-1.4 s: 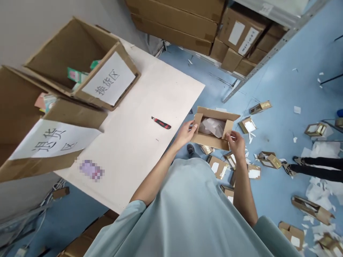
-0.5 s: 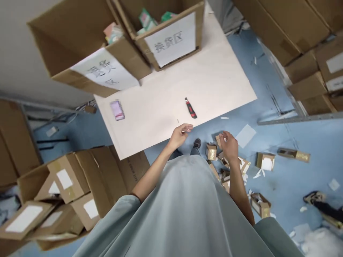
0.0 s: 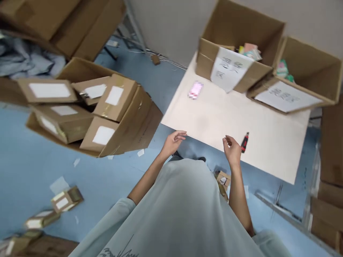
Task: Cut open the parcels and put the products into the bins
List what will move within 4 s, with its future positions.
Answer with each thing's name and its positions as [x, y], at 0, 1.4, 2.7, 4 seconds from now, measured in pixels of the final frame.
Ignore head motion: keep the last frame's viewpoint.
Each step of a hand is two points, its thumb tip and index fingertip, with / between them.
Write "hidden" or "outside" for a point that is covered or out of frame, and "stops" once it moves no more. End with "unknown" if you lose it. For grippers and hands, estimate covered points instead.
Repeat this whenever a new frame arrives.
squarish taped cardboard parcel: [115, 98] [115, 98] [57, 115] [59, 121]
left hand: [182, 142]/[186, 134] [69, 131]/[71, 125] [41, 133]/[43, 129] unknown
right hand: [224, 138]/[224, 137] [85, 107]/[87, 108] [58, 113]/[64, 106] unknown

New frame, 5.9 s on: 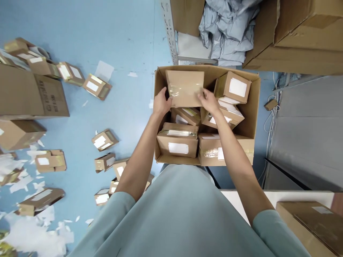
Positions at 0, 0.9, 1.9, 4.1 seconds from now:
small taped cardboard parcel: [225, 116] [225, 116] [225, 116] [221, 122]
medium cardboard parcel with dark tape seam: [178, 141] [179, 138] [199, 89] [199, 89]
long cardboard parcel with white labels: [225, 151] [225, 151] [225, 153] [214, 137]
left hand: [174, 95]/[168, 86] [176, 142]/[176, 142] [203, 152]/[198, 153] [206, 122]/[202, 120]
right hand: [194, 94]/[197, 88] [193, 143]/[192, 144] [244, 143]/[254, 140] unknown

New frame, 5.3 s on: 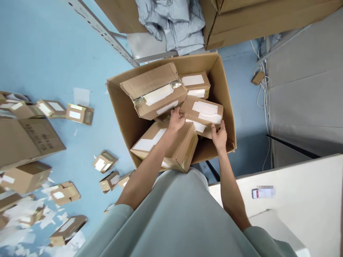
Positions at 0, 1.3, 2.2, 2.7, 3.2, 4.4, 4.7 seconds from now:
medium cardboard parcel with dark tape seam: [155, 91] [155, 91] [157, 111] [161, 116] [168, 130] [164, 141] [165, 139]
long cardboard parcel with white labels: [165, 145] [163, 128] [154, 153] stops
left hand: [185, 115]/[183, 108] [164, 129]/[164, 123] unknown
right hand: [212, 125]/[220, 120] [195, 137]/[196, 132] [177, 121]/[182, 119] [183, 109]/[185, 111] [193, 142]/[192, 139] [193, 144]/[189, 134] [185, 146]/[185, 139]

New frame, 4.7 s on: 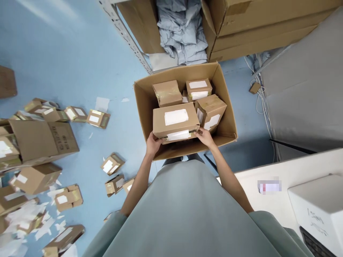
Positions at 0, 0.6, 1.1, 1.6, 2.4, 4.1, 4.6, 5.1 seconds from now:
small taped cardboard parcel: [211, 111] [211, 111] [211, 111] [211, 111] [211, 111] [201, 112] [211, 125] [241, 187]
medium cardboard parcel with dark tape seam: [176, 123] [200, 136] [234, 200] [255, 220] [262, 230] stops
left hand: [166, 137]/[161, 132] [176, 152]/[176, 144] [220, 213]/[216, 198] [251, 256]/[242, 242] [198, 177]/[195, 167] [199, 114]/[194, 118] [201, 127]/[194, 133] [235, 196]/[225, 189]
right hand: [192, 132]/[192, 128] [220, 161]/[221, 154] [270, 248]/[259, 236] [286, 241]/[283, 232] [218, 176]/[218, 168] [211, 108]/[213, 106] [229, 127]/[230, 124] [269, 202]/[267, 200]

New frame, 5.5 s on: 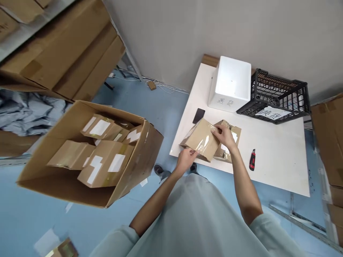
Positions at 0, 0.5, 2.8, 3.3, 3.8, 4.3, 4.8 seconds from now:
small taped cardboard parcel: [202, 139] [219, 133] [237, 138] stops
long cardboard parcel with white labels: [106, 163] [106, 163] [78, 142] [167, 134] [220, 133] [213, 129] [212, 131]
left hand: [202, 151]/[197, 155] [225, 156]/[225, 154] unknown
right hand: [211, 128]/[212, 128] [229, 127]/[231, 120] [74, 124]/[86, 106] [165, 107]/[174, 92] [224, 110]/[226, 103] [226, 130]/[228, 121] [242, 150]/[240, 141]

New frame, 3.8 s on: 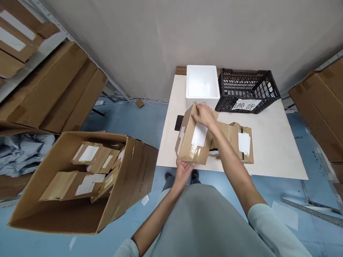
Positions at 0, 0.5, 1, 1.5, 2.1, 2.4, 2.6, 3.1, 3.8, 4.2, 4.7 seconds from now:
small taped cardboard parcel: [225, 137] [225, 137] [216, 135] [215, 127] [215, 128] [217, 126] [229, 119] [245, 116] stops
medium cardboard parcel with dark tape seam: [242, 143] [242, 143] [242, 143] [242, 143] [233, 146] [234, 143] [246, 133] [266, 126] [271, 127] stops
long cardboard parcel with white labels: [196, 134] [190, 132] [191, 133] [190, 134] [187, 136] [189, 132] [205, 123] [223, 118] [224, 118] [209, 134] [205, 136]
right hand: [190, 113]/[193, 105] [199, 131]/[200, 121] [220, 146]/[217, 138] [216, 115]/[215, 113] [247, 140]/[243, 135] [248, 143]/[243, 138] [260, 136]/[254, 131] [278, 126]/[271, 130] [237, 133]/[235, 136] [205, 153]/[210, 156] [205, 148]/[206, 159]

